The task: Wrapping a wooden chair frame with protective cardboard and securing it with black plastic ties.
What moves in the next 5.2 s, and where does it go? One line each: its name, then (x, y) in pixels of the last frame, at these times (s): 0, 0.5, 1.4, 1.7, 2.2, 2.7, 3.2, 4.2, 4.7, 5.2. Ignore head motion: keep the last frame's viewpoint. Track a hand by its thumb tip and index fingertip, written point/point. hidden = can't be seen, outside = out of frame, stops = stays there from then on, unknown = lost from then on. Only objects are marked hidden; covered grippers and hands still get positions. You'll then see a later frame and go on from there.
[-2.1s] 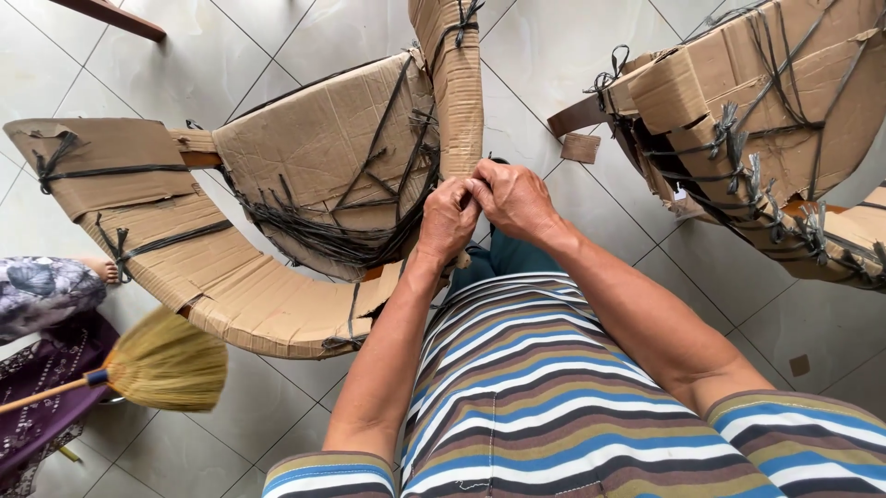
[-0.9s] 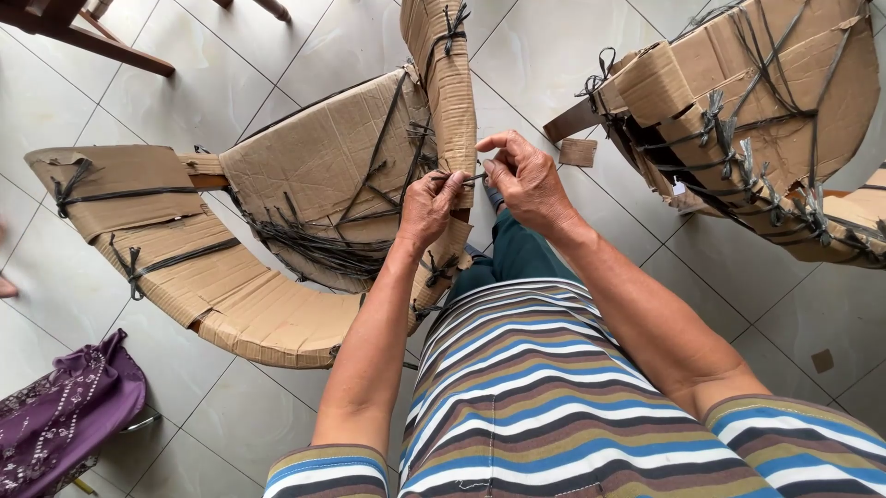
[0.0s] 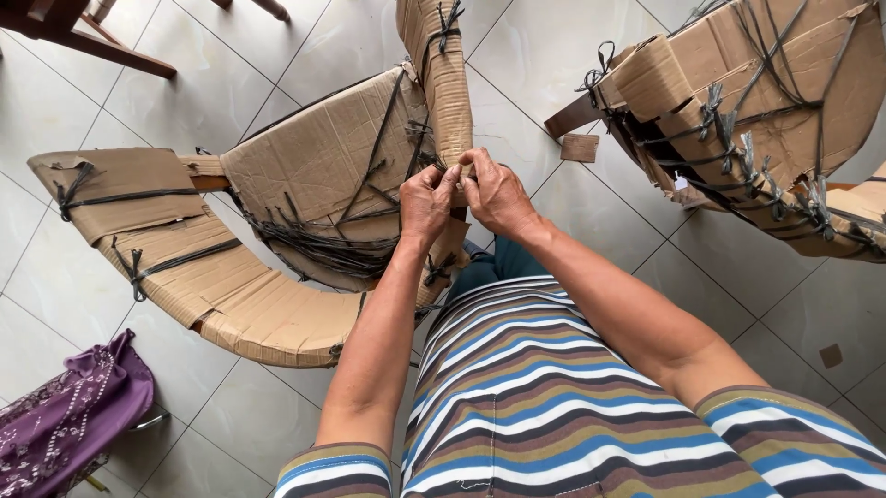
black plastic tie: (451, 172) (452, 168) (454, 195) (459, 189) (453, 186) (458, 183) (457, 185) (461, 172) (454, 167) (452, 163)
left hand: (454, 169)/(454, 184) (452, 160)/(450, 182) (463, 208)/(453, 197) (460, 195)/(456, 200) (448, 184)/(449, 200) (454, 190)/(456, 179) (439, 193)/(436, 197) (468, 182)/(464, 180) (461, 173)/(461, 175) (451, 175)/(439, 154)
right hand: (466, 181)/(464, 162) (458, 183)/(460, 170) (461, 187)/(459, 193) (462, 183)/(461, 189) (465, 183)/(465, 190) (465, 183)/(465, 189) (491, 185)/(489, 187) (479, 147)/(466, 144) (464, 168)/(462, 174) (459, 170)/(463, 173)

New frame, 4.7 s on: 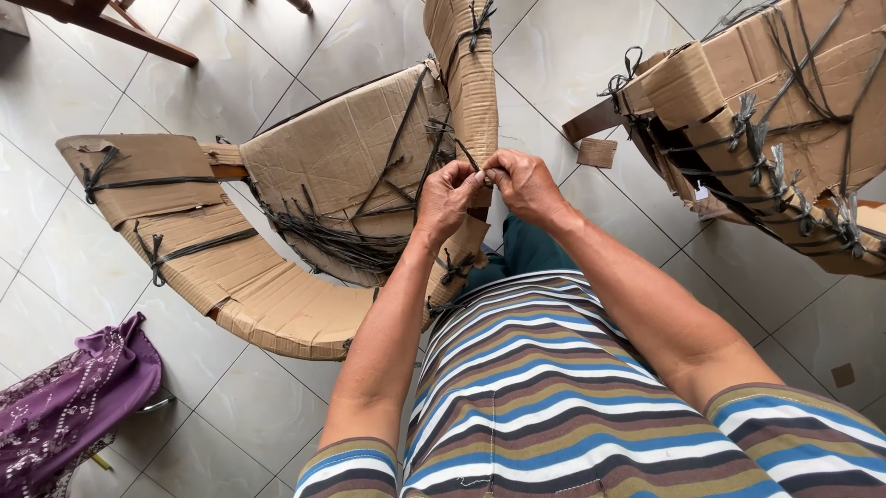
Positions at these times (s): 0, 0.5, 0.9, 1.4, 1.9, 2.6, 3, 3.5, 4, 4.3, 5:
cardboard-wrapped wooden chair: (341, 191) (341, 191) (341, 191) (341, 191) (341, 191) (341, 191) (341, 191) (341, 191) (351, 217) (358, 214) (363, 209)
black plastic tie: (476, 167) (474, 163) (469, 164) (473, 176) (478, 181) stops
left hand: (483, 173)/(483, 175) (474, 175)/(462, 153) (476, 183)/(459, 154) (471, 185)/(463, 156) (473, 183)/(475, 181) (462, 192)/(462, 194) (461, 203)/(459, 199) (431, 267)/(429, 269) (414, 283)/(412, 287) (403, 287)/(401, 288) (305, 329)/(269, 347)
right hand: (487, 168)/(485, 174) (482, 170)/(485, 174) (480, 169)/(478, 167) (480, 179)/(480, 179) (480, 178)/(482, 186) (488, 175)/(492, 178) (499, 175)/(502, 181) (511, 178)/(506, 182) (478, 163)/(493, 150) stops

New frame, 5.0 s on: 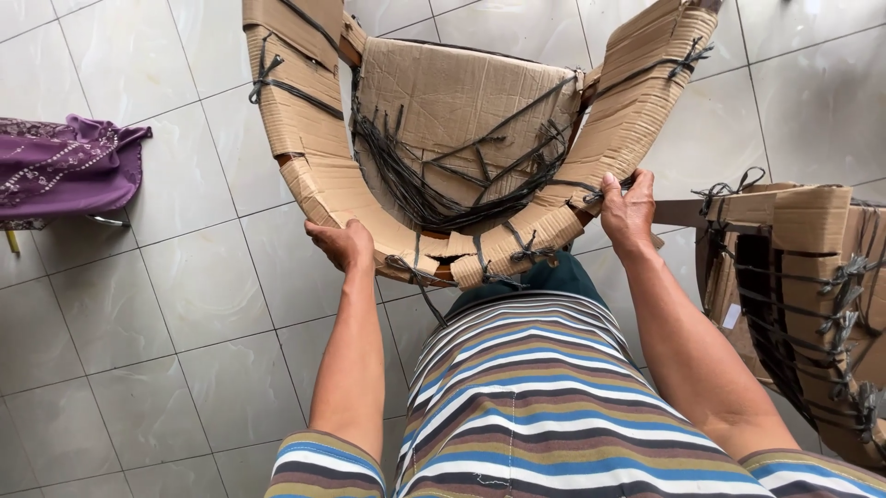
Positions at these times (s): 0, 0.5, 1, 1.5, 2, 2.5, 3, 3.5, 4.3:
cardboard-wrapped wooden chair: (460, 156) (457, 153) (457, 143) (460, 143) (458, 133) (438, 134) (441, 133) (448, 133) (451, 150)
black plastic tie: hidden hidden hidden hidden hidden (457, 179) (457, 177) (439, 151) (481, 165)
right hand: (607, 173)/(625, 173) (608, 176)/(625, 176) (611, 177)/(622, 186) (564, 115)/(565, 113) (461, 196)/(461, 198) (472, 211)/(470, 206) (470, 200)/(471, 200) (457, 162)/(447, 153) (483, 176)/(474, 159)

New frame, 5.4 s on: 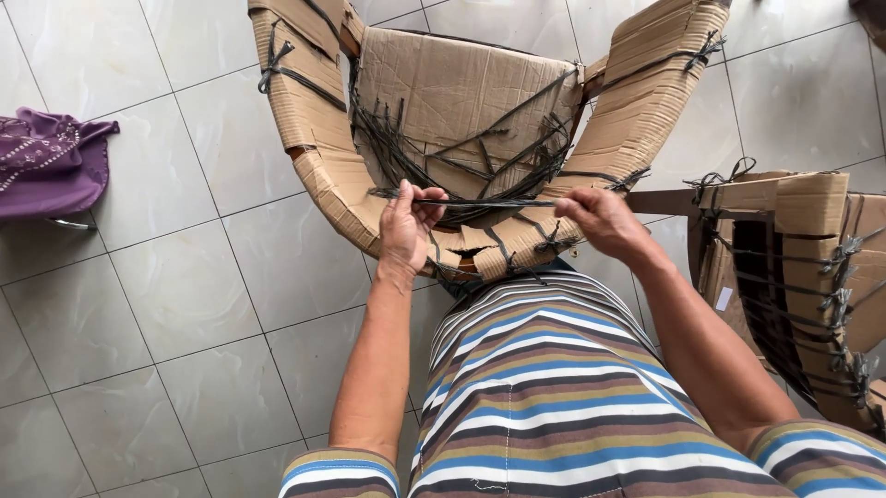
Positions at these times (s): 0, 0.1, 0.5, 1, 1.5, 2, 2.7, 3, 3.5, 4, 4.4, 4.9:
black plastic tie: (485, 203) (477, 202) (496, 187) (507, 197) (489, 218) (454, 173) (356, 225) (321, 235) (350, 223) (454, 153) (406, 134) (362, 156)
left hand: (402, 179)/(421, 197) (388, 182)/(406, 198) (349, 190)/(367, 202) (327, 202)/(347, 209) (280, 234)/(315, 237) (312, 275)/(315, 268) (345, 219)/(344, 216) (290, 229)/(291, 231) (284, 228)/(285, 245) (272, 205)/(277, 215) (300, 197)/(305, 202) (333, 179)/(343, 186)
right hand: (557, 205)/(555, 215) (576, 195)/(573, 203) (674, 155)/(660, 171) (720, 176)/(701, 188) (684, 167)/(667, 177) (639, 111)/(642, 103) (366, 230)/(359, 227) (352, 236)/(356, 246) (390, 213)/(396, 219) (463, 149)/(463, 155) (412, 140)/(415, 141) (359, 146)/(358, 149)

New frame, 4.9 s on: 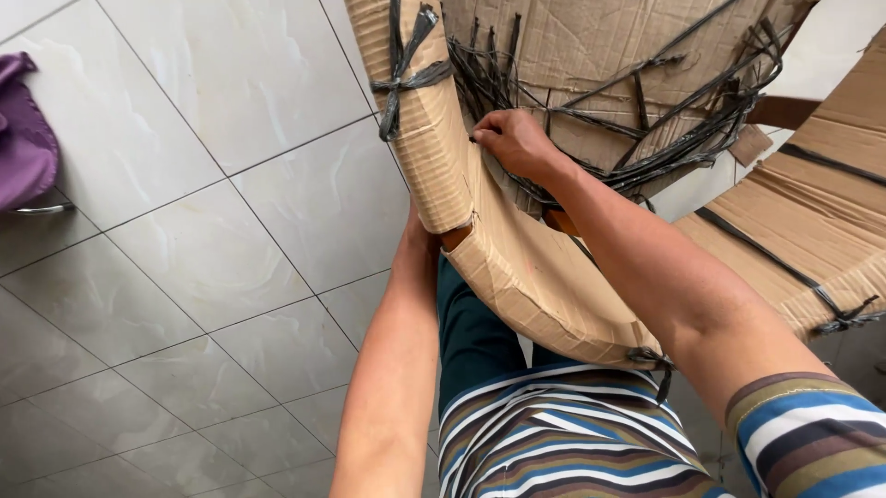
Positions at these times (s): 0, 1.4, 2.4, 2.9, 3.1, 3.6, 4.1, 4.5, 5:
black plastic tie: (473, 137) (461, 215) (481, 216) (454, 202) (446, 195) (442, 200) (445, 229) (453, 220) (467, 216)
left hand: (428, 174)/(436, 175) (459, 210)/(457, 204) (465, 217)/(468, 222) (451, 193)/(451, 218) (436, 182)/(443, 211) (423, 166)/(430, 177) (464, 251)/(430, 242) (446, 225)/(427, 229) (423, 247)/(427, 261)
right hand: (479, 131)/(473, 133) (494, 228)/(502, 223) (490, 199)/(489, 199) (467, 227)/(455, 195) (449, 220)/(455, 190) (471, 231)/(470, 238) (457, 220)/(451, 224) (459, 211)/(466, 205) (521, 186)/(520, 203)

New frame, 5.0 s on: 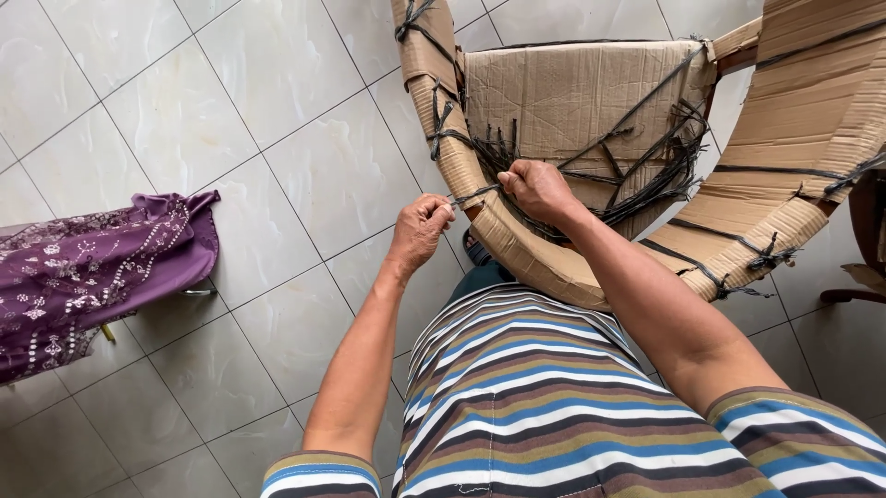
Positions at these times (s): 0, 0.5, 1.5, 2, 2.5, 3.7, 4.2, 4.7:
black plastic tie: (475, 194) (480, 190) (471, 185) (464, 173) (463, 187) (469, 187) (474, 196) (474, 196)
left hand: (451, 210)/(454, 220) (469, 188)/(470, 187) (474, 182)/(472, 179) (466, 198)/(448, 164) (466, 201)/(451, 165) (466, 196)/(462, 195) (455, 208)/(453, 205) (479, 208)/(437, 187)
right hand: (503, 175)/(507, 190) (498, 171)/(502, 187) (476, 182)/(474, 187) (473, 184)/(472, 185) (472, 194)/(467, 188) (468, 190)/(468, 193) (505, 200)/(504, 205) (581, 218)/(579, 218)

